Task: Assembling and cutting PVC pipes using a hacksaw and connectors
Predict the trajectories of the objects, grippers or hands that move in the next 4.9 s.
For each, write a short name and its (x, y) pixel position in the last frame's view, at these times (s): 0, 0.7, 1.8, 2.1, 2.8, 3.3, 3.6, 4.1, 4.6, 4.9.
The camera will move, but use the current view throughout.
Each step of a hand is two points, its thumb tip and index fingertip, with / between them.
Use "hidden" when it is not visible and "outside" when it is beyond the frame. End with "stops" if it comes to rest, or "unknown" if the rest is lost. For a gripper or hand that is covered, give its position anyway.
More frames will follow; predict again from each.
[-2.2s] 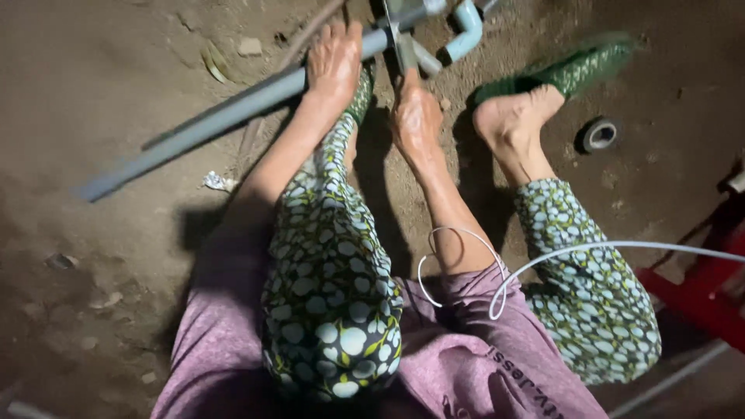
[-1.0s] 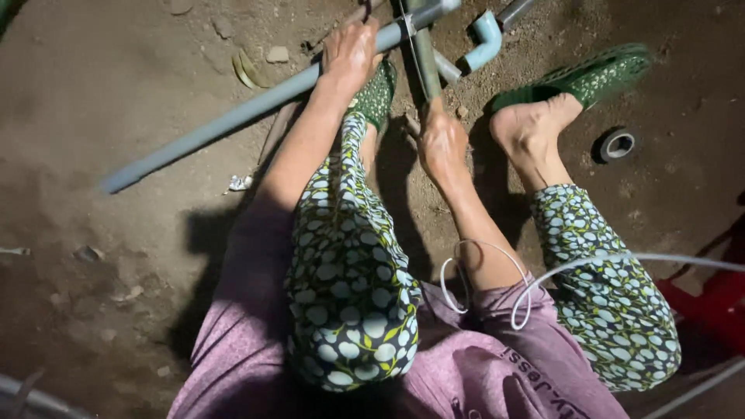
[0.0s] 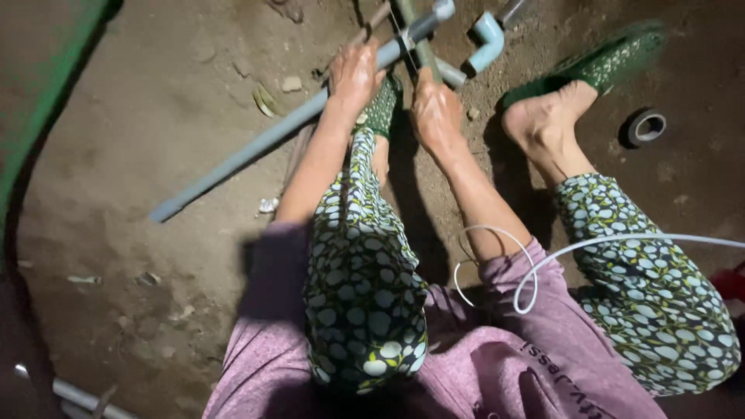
light grey PVC pipe: (281, 130) (277, 117) (270, 118) (270, 122) (274, 122) (271, 121) (272, 120) (279, 123) stops
right hand: (424, 87)/(424, 74) (428, 86)/(431, 69) (429, 101)/(430, 93) (422, 82)/(421, 61) (422, 80)/(421, 71) (420, 76)/(418, 78) (426, 81)/(424, 76) (426, 79)/(426, 74) (431, 97)/(431, 80) (419, 71)/(419, 75)

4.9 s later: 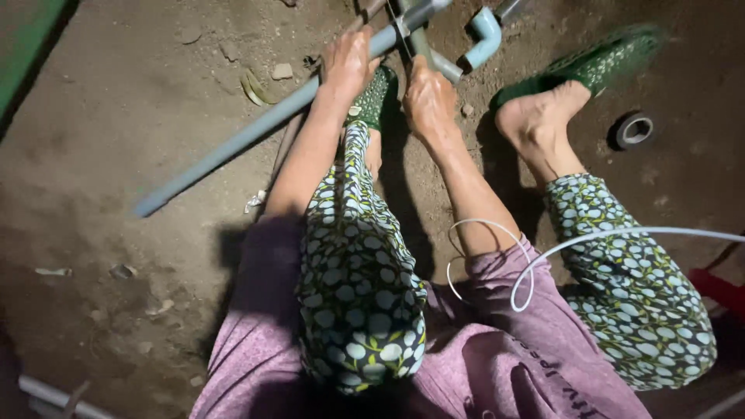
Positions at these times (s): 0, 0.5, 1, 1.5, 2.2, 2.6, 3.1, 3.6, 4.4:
light grey PVC pipe: (268, 121) (258, 122) (242, 209) (172, 295) (219, 395) (214, 397) (216, 222) (279, 49) (290, 100)
hacksaw blade: (399, 29) (437, 51) (474, 93) (583, 87) (593, 73) (568, 100) (546, 84) (592, 37) (462, 17)
left hand: (374, 59)/(369, 33) (362, 56)/(355, 21) (325, 132)/(313, 110) (293, 259)/(251, 210) (237, 382)/(267, 336) (196, 384)/(255, 320) (351, 127)/(323, 118) outside (389, 34)/(390, 16)
right hand: (418, 73)/(417, 77) (449, 116)/(440, 135) (482, 174)/(477, 178) (541, 206)/(526, 214) (547, 200)/(531, 212) (529, 221)/(517, 237) (525, 203)/(512, 204) (549, 155)/(538, 158) (485, 80)/(509, 75)

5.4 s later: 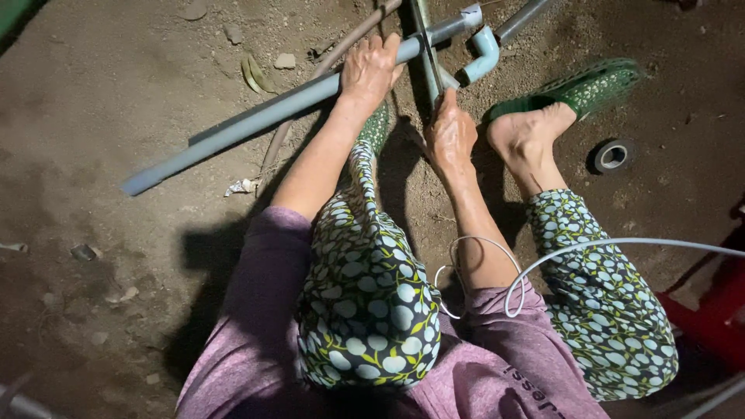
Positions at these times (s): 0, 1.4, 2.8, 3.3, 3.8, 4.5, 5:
right hand: (438, 110)/(445, 100) (438, 105)/(439, 105) (438, 92)/(442, 59) (439, 94)/(440, 80) (439, 95)/(439, 82) (438, 95)/(437, 92) (436, 95)/(436, 65)

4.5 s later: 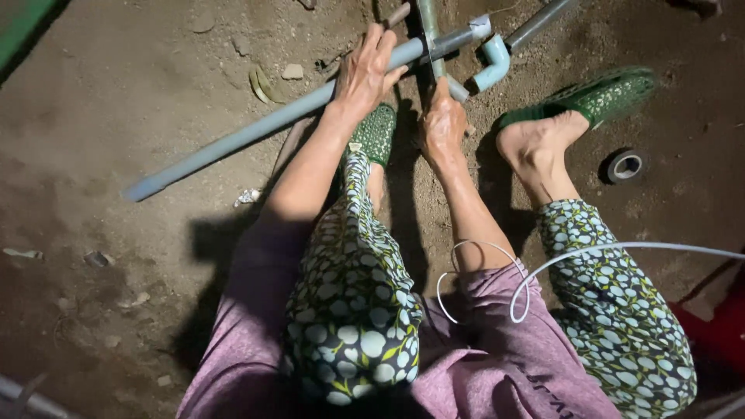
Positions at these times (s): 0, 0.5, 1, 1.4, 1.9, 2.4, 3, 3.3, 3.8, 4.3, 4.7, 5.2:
light grey PVC pipe: (277, 120) (267, 122) (273, 124) (267, 121) (271, 116) (269, 112) (269, 112) (267, 107) (285, 118) (271, 111) (270, 113) (261, 121)
hacksaw blade: (426, 41) (419, 45) (419, 42) (418, 45) (426, 52) (426, 56) (424, 49) (426, 41) (425, 47) (425, 55) (423, 47) (411, 56)
left hand: (399, 64)/(392, 43) (382, 71)/(370, 52) (388, 74)/(381, 54) (384, 79)/(377, 57) (392, 71)/(388, 48) (393, 66)/(386, 35) (390, 61)/(386, 55) (392, 61)/(388, 26) (393, 57)/(383, 27) (381, 63)/(377, 45) (383, 65)/(380, 33) (374, 63)/(367, 33)
right hand: (436, 96)/(435, 93) (434, 96)/(434, 66) (434, 97)/(434, 80) (431, 83)/(427, 86) (442, 101)/(444, 80) (442, 112)/(446, 98) (438, 87)/(443, 56) (435, 83)/(435, 80) (443, 103)/(442, 105) (442, 110)/(444, 93) (439, 95)/(436, 43) (413, 132)/(437, 120)

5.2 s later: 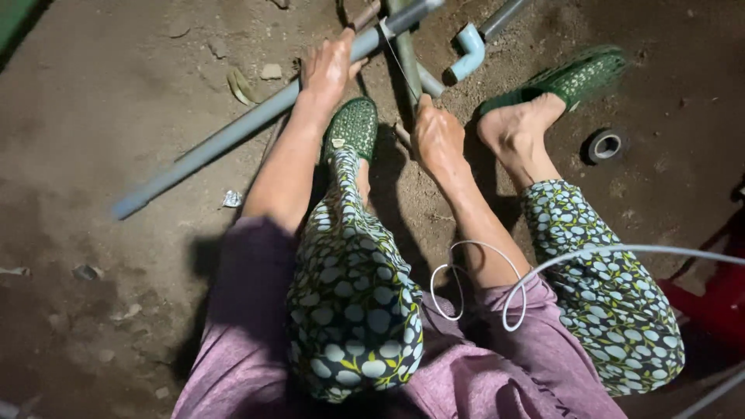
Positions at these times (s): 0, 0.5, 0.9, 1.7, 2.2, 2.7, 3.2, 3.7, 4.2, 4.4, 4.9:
light grey PVC pipe: (248, 125) (257, 118) (258, 119) (258, 121) (254, 118) (259, 113) (256, 119) (257, 110) (263, 103) stops
hacksaw blade: (393, 50) (404, 38) (403, 39) (404, 38) (407, 44) (412, 44) (400, 28) (400, 13) (407, 29) (410, 34) (410, 38)
left hand: (359, 60)/(350, 29) (371, 67)/(365, 36) (368, 64)/(366, 50) (370, 62)/(362, 56) (368, 66)/(362, 49) (377, 61)/(373, 30) (369, 40)/(363, 70) (372, 65)/(368, 41) (376, 60)/(375, 35) (375, 60)/(371, 30) (369, 64)/(367, 41)
right hand: (401, 127)/(424, 114) (421, 89)/(422, 79) (420, 76)/(421, 71) (418, 83)/(420, 49) (428, 102)/(429, 98) (428, 89)/(426, 51) (416, 75)/(417, 77) (424, 94)/(428, 56) (427, 101)/(427, 98) (428, 96)/(430, 86) (422, 107)/(427, 102)

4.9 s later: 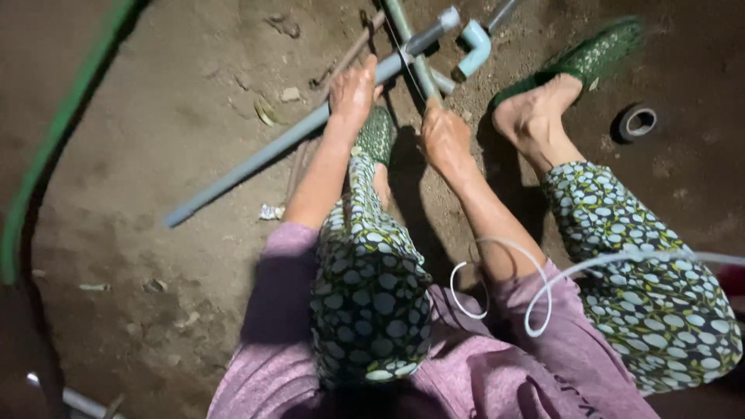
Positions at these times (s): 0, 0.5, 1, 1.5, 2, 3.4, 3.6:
light grey PVC pipe: (285, 141) (288, 151) (283, 147) (284, 151) (277, 140) (287, 153) (288, 161)
hacksaw blade: (405, 58) (393, 49) (396, 52) (397, 56) (401, 59) (399, 65) (406, 56)
left hand: (374, 89)/(369, 70) (370, 86)/(362, 67) (371, 89)/(365, 68) (381, 90)/(371, 66) (375, 85)/(364, 68) (379, 77)/(366, 71) (390, 88)/(376, 77)
right hand: (428, 117)/(433, 112) (416, 92)/(417, 89) (416, 97)/(417, 98) (422, 101)/(423, 99) (431, 115)/(430, 108) (420, 117)/(427, 115) (410, 121)/(423, 106)

